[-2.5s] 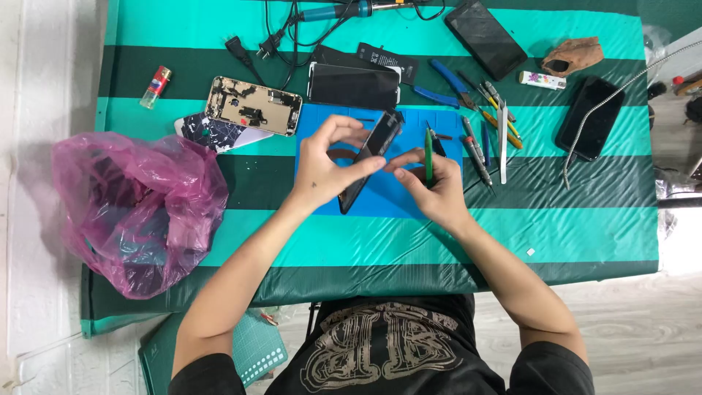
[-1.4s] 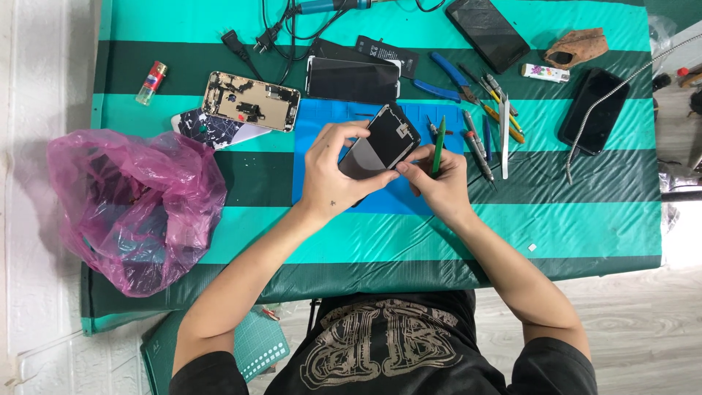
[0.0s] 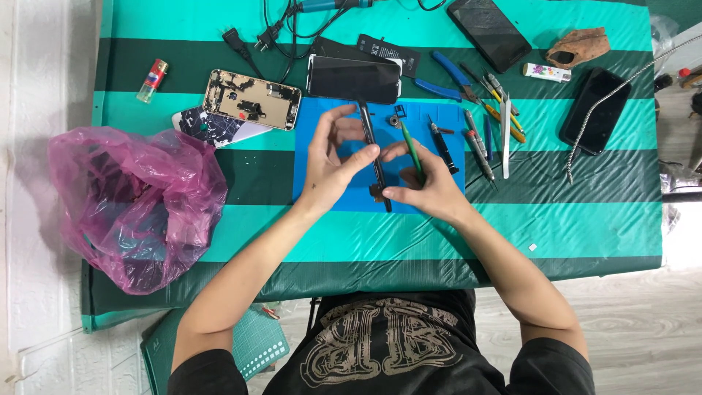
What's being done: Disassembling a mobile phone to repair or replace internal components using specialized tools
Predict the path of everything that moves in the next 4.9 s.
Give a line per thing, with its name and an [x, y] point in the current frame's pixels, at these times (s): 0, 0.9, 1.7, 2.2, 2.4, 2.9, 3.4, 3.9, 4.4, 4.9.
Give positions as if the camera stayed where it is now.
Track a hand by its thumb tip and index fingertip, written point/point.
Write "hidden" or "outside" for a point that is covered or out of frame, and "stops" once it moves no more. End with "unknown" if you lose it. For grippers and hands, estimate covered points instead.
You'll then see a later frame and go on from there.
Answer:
black phone screen assembly: [375, 156] [383, 125] [384, 131] [386, 138] [388, 140] [392, 141] [402, 141] [404, 145] [408, 155] [407, 162]
left hand: [376, 149]/[352, 109] [380, 184]/[381, 130] [374, 186]/[384, 131] [374, 191]/[380, 131] [373, 191]/[382, 129] [375, 192]/[386, 130] [389, 194]/[379, 128] [388, 199]/[381, 144] [389, 205]/[382, 151] [388, 211]/[381, 159]
right hand: [381, 191]/[385, 157] [384, 192]/[390, 144] [374, 195]/[385, 144] [370, 200]/[389, 140] [367, 199]/[392, 142] [364, 195]/[382, 148] [373, 197]/[386, 165] [373, 207]/[383, 174] [376, 213]/[384, 187] [376, 221]/[384, 197]

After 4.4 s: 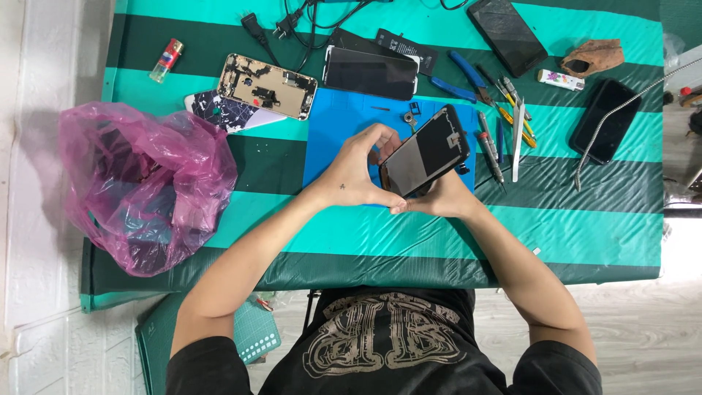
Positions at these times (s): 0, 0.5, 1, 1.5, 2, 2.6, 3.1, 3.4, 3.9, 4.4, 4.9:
black phone screen assembly: [424, 153] [423, 159] [423, 149] [409, 153] [405, 144] [404, 147] [399, 146] [400, 146] [401, 147] [403, 146] [407, 146]
green plastic pry tool: hidden hidden hidden [457, 122] [463, 140] [482, 178] [434, 196] [420, 190] [428, 195] [427, 198] [420, 194]
left hand: [403, 200]/[400, 147] [401, 207]/[397, 154] [404, 200]/[392, 140] [371, 177]/[386, 125] [387, 151]/[393, 130] [372, 132]/[388, 133] [377, 137]/[399, 134] [387, 141]/[398, 140] [388, 140]/[399, 141] [391, 135]/[400, 138] [395, 137]/[399, 138]
right hand: [388, 208]/[398, 183] [387, 217]/[397, 192] [384, 201]/[397, 180] [426, 150]/[432, 137] [431, 152]/[436, 140] [457, 176]/[451, 169] [401, 164]/[397, 170] [398, 162]/[393, 169] [407, 164]/[403, 173] [401, 159]/[401, 169] [406, 155]/[404, 163]

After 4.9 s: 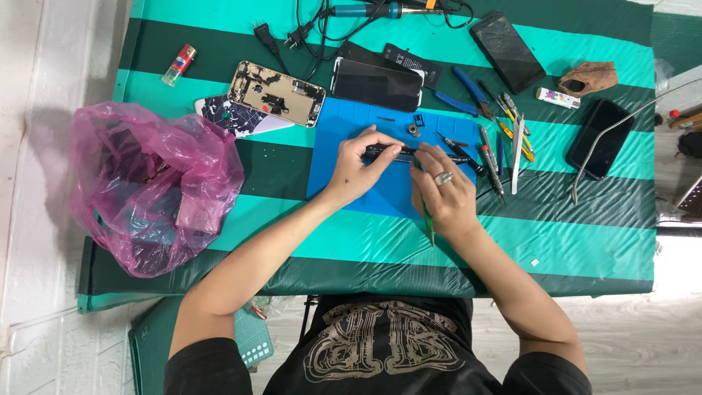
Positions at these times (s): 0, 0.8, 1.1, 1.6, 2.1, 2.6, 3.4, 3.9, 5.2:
green plastic pry tool: [424, 202] [443, 181] [449, 190] [420, 209] [444, 200] [456, 175] [468, 180] [469, 202] [464, 222]
left hand: [401, 146]/[404, 147] [401, 148]/[406, 146] [405, 153]/[406, 148] [406, 155]/[404, 153] [406, 157]/[404, 154] [408, 159]/[402, 153] [407, 171]/[402, 167] [407, 182]/[406, 168] [409, 179]/[412, 173]
right hand: [412, 164]/[410, 171] [424, 160]/[420, 168] [424, 161]/[420, 170] [414, 173]/[414, 173] [426, 172]/[423, 178] [433, 168]/[425, 168] [435, 175]/[430, 174] [433, 186]/[433, 194] [439, 186]/[433, 195]

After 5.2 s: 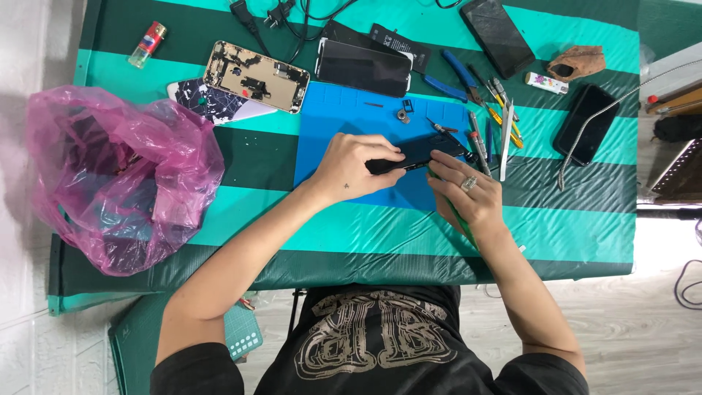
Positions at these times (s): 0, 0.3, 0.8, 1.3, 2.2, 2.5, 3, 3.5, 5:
green plastic pry tool: [456, 213] [461, 211] [484, 193] [494, 186] [484, 174] [489, 171] [497, 162] [489, 161] [483, 153]
left hand: [400, 169]/[403, 162] [400, 170]/[406, 161] [400, 168]/[407, 159] [404, 168]/[411, 160] [401, 159]/[409, 152] [403, 165]/[411, 156] [402, 172]/[411, 161] [392, 153]/[402, 147] [404, 169]/[419, 131]
right hand: [431, 176]/[425, 185] [435, 170]/[431, 180] [457, 158]/[453, 167] [467, 160]/[464, 165] [460, 142]/[451, 150] [464, 145]/[457, 154] [467, 148]/[466, 156] [454, 141]/[455, 147] [450, 113]/[458, 116]

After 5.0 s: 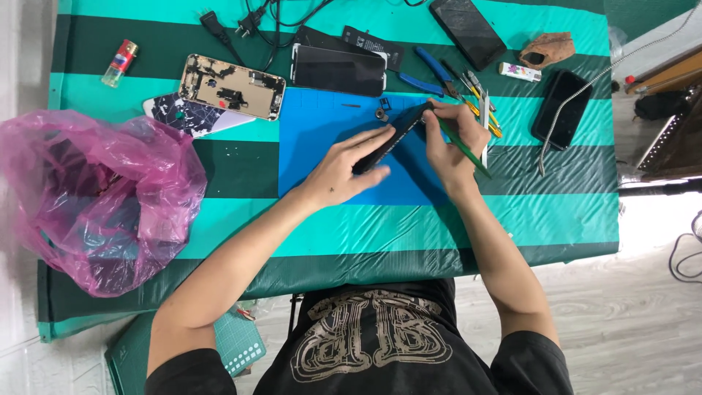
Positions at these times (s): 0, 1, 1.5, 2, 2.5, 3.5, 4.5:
black phone screen assembly: [393, 138] [383, 126] [366, 128] [359, 140] [361, 141] [348, 124] [333, 122]
green plastic pry tool: [462, 146] [463, 145] [466, 153] [451, 165] [443, 169] [424, 133] [443, 140]
left hand: [386, 168]/[397, 129] [352, 143]/[364, 131] [337, 126]/[346, 113] [364, 153]/[356, 137] [369, 157]/[357, 142] [343, 131]/[336, 135] [327, 120]/[333, 107]
right hand: [426, 109]/[434, 111] [431, 112]/[438, 111] [432, 130]/[440, 128] [413, 137]/[420, 133] [402, 144]/[406, 140] [399, 156]/[428, 180] [413, 143]/[411, 154]

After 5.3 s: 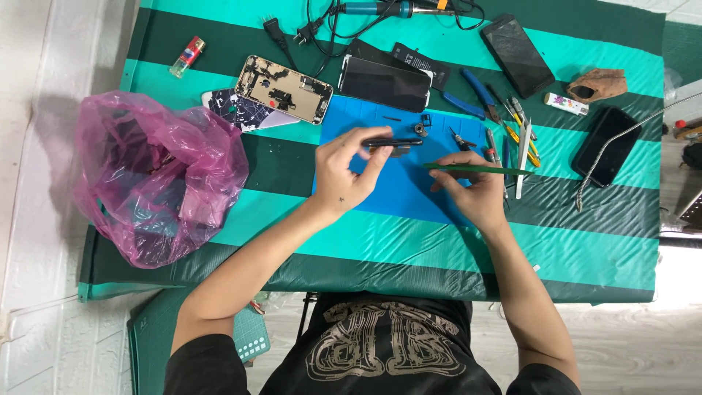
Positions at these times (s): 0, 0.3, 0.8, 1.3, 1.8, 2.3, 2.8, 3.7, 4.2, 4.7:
black phone screen assembly: [389, 144] [397, 170] [405, 173] [404, 171] [405, 166] [412, 170] [415, 170] [416, 169] [414, 169] [409, 167]
green plastic pry tool: [478, 169] [493, 165] [476, 195] [474, 185] [494, 196] [478, 202] [479, 206] [468, 213] [463, 219] [460, 210]
left hand: [387, 145]/[391, 130] [402, 169]/[411, 149] [422, 188]/[413, 154] [399, 177]/[416, 166] [402, 172]/[412, 160] [405, 179]/[411, 164] [405, 178]/[403, 170] [405, 174]/[402, 169] [405, 174]/[399, 167] [404, 175]/[395, 169]
right hand: [428, 173]/[434, 163] [454, 162]/[456, 158] [436, 170]/[440, 168] [431, 170]/[439, 168] [458, 163]/[463, 157] [451, 169]/[456, 170] [448, 173]/[451, 176] [442, 186]/[435, 189] [442, 182]/[434, 186] [438, 172]/[428, 178]

